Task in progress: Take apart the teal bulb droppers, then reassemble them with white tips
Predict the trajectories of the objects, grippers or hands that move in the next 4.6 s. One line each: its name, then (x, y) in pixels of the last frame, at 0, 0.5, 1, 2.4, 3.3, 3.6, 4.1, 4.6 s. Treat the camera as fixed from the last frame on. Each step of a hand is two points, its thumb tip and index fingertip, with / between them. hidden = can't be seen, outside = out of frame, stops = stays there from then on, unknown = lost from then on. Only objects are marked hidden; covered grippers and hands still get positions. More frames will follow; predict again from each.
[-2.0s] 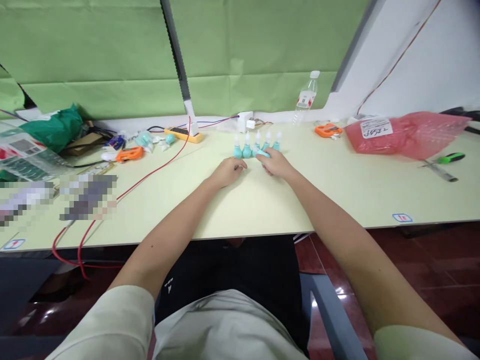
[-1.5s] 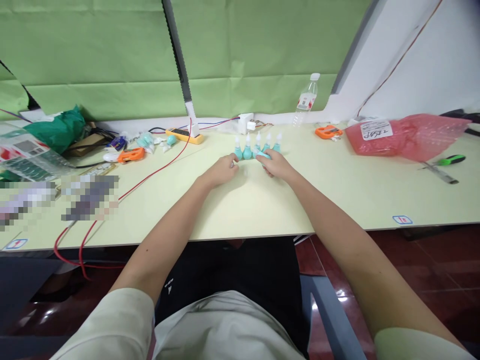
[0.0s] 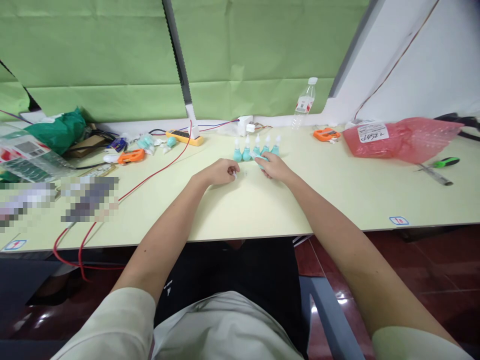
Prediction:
teal dropper bulb: (262, 158) (262, 158) (255, 167) (255, 163) (256, 163) (258, 162) (269, 158) (275, 173)
left hand: (230, 179)/(239, 175) (227, 180)/(236, 169) (248, 159)/(244, 162) (227, 163)/(230, 166) (230, 164)/(229, 170) (229, 164)/(230, 170) (223, 158)/(226, 163) (220, 157)/(223, 163)
right hand: (255, 159)/(260, 163) (255, 159)/(260, 163) (246, 169)/(250, 171) (247, 168)/(251, 167) (247, 167)/(252, 167) (249, 165)/(252, 165) (261, 161)/(268, 155) (273, 174)/(272, 170)

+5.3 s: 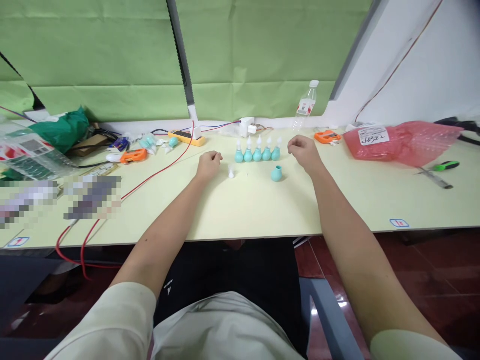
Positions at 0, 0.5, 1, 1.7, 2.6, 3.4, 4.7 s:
teal dropper bulb: (276, 154) (277, 154) (273, 155) (264, 163) (246, 176) stops
white dropper tip: (279, 142) (278, 141) (264, 150) (252, 164) (234, 175) stops
left hand: (220, 155)/(223, 161) (220, 153)/(223, 159) (245, 153)/(242, 157) (253, 166)/(249, 168) (231, 175)/(234, 171) (231, 178)/(232, 176) (232, 179)/(231, 177)
right hand: (288, 151)/(288, 149) (278, 155)/(279, 150) (273, 154)/(268, 157) (258, 167)/(254, 168) (240, 176)/(235, 175) (241, 177)/(236, 179) (241, 177)/(238, 179)

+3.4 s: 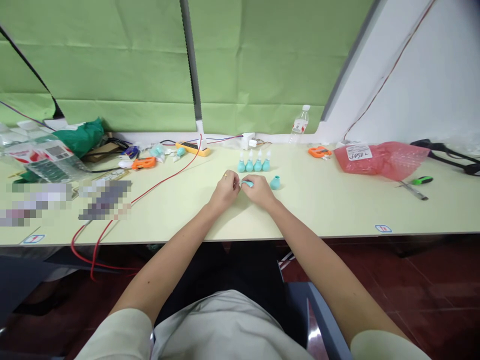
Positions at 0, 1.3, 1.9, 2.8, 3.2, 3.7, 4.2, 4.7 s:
teal dropper bulb: (248, 184) (248, 184) (248, 183) (257, 177) (275, 185) (265, 192) (264, 192) (271, 181)
white dropper tip: (239, 183) (240, 184) (239, 184) (245, 172) (264, 172) (253, 185) (251, 189) (248, 183)
left hand: (235, 186)/(237, 183) (236, 186)/(236, 184) (235, 186)/(236, 183) (231, 179)/(229, 172) (235, 185)/(240, 179) (248, 190)/(248, 186) (253, 186)/(250, 190) (252, 181)/(249, 182)
right hand: (244, 185)/(240, 186) (245, 184)/(241, 187) (244, 184)/(240, 186) (252, 175)/(248, 176) (272, 180)/(269, 184) (261, 189)/(257, 193) (262, 193)/(251, 193) (264, 184)/(266, 180)

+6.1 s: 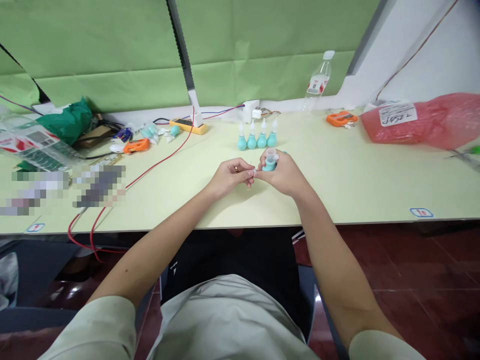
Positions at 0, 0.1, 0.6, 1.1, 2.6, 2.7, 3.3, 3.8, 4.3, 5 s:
teal dropper bulb: (269, 166) (269, 166) (269, 166) (268, 166) (271, 164) (272, 164) (279, 150) (256, 151) stops
white dropper tip: (253, 173) (253, 173) (254, 172) (253, 170) (253, 170) (253, 171) (239, 157) (225, 153) stops
left hand: (257, 174)/(252, 173) (257, 173)/(252, 173) (256, 173)/(251, 172) (257, 172)/(251, 171) (257, 172)/(251, 170) (257, 172)/(251, 170) (241, 154)/(237, 158) (225, 153)/(228, 150) stops
right hand: (256, 174)/(263, 167) (256, 174)/(263, 167) (255, 174)/(263, 168) (258, 172)/(262, 168) (256, 170)/(265, 166) (256, 171)/(267, 165) (261, 157)/(272, 150) (258, 159)/(253, 158) stops

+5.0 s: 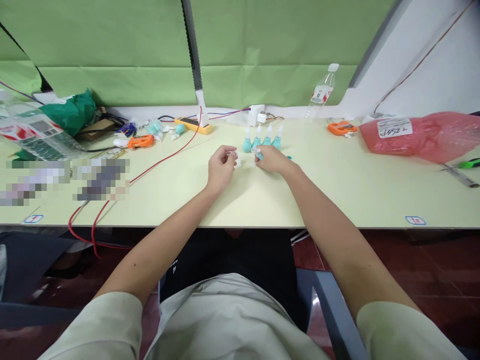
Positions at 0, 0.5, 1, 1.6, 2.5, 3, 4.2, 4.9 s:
teal dropper bulb: (259, 156) (262, 152) (266, 153) (266, 154) (254, 165) (254, 164) (257, 161) (265, 149)
left hand: (236, 153)/(237, 152) (235, 156)/(238, 152) (230, 163)/(232, 162) (231, 165)/(236, 165) (245, 162)/(246, 164) (241, 161)/(242, 164) (251, 161)/(246, 158) (222, 138)/(225, 146)
right hand: (260, 163)/(257, 161) (260, 160)/(258, 156) (265, 160)/(261, 156) (264, 161)/(262, 158) (253, 170)/(249, 170) (254, 170)/(252, 170) (249, 167)/(254, 169) (247, 157)/(251, 157)

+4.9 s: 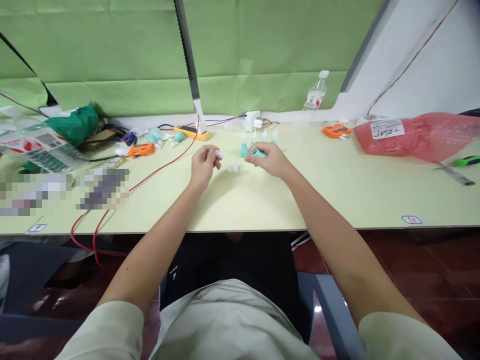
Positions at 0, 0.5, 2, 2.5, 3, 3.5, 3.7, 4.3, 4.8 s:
teal dropper bulb: (259, 154) (299, 143) (296, 166) stops
left hand: (218, 145)/(221, 152) (223, 157)/(224, 153) (229, 161)/(232, 163) (228, 161)/(232, 162) (229, 160)/(232, 162) (229, 161)/(231, 158) (224, 156)/(226, 153) (218, 152)/(218, 154) (218, 151)/(218, 154)
right hand: (242, 162)/(247, 162) (293, 144)/(295, 140) (294, 170)/(292, 164) (293, 170)/(291, 165) (292, 171)/(289, 165) (293, 165)/(291, 160) (304, 142)/(296, 142) (251, 181)/(250, 184) (260, 172)/(255, 173)

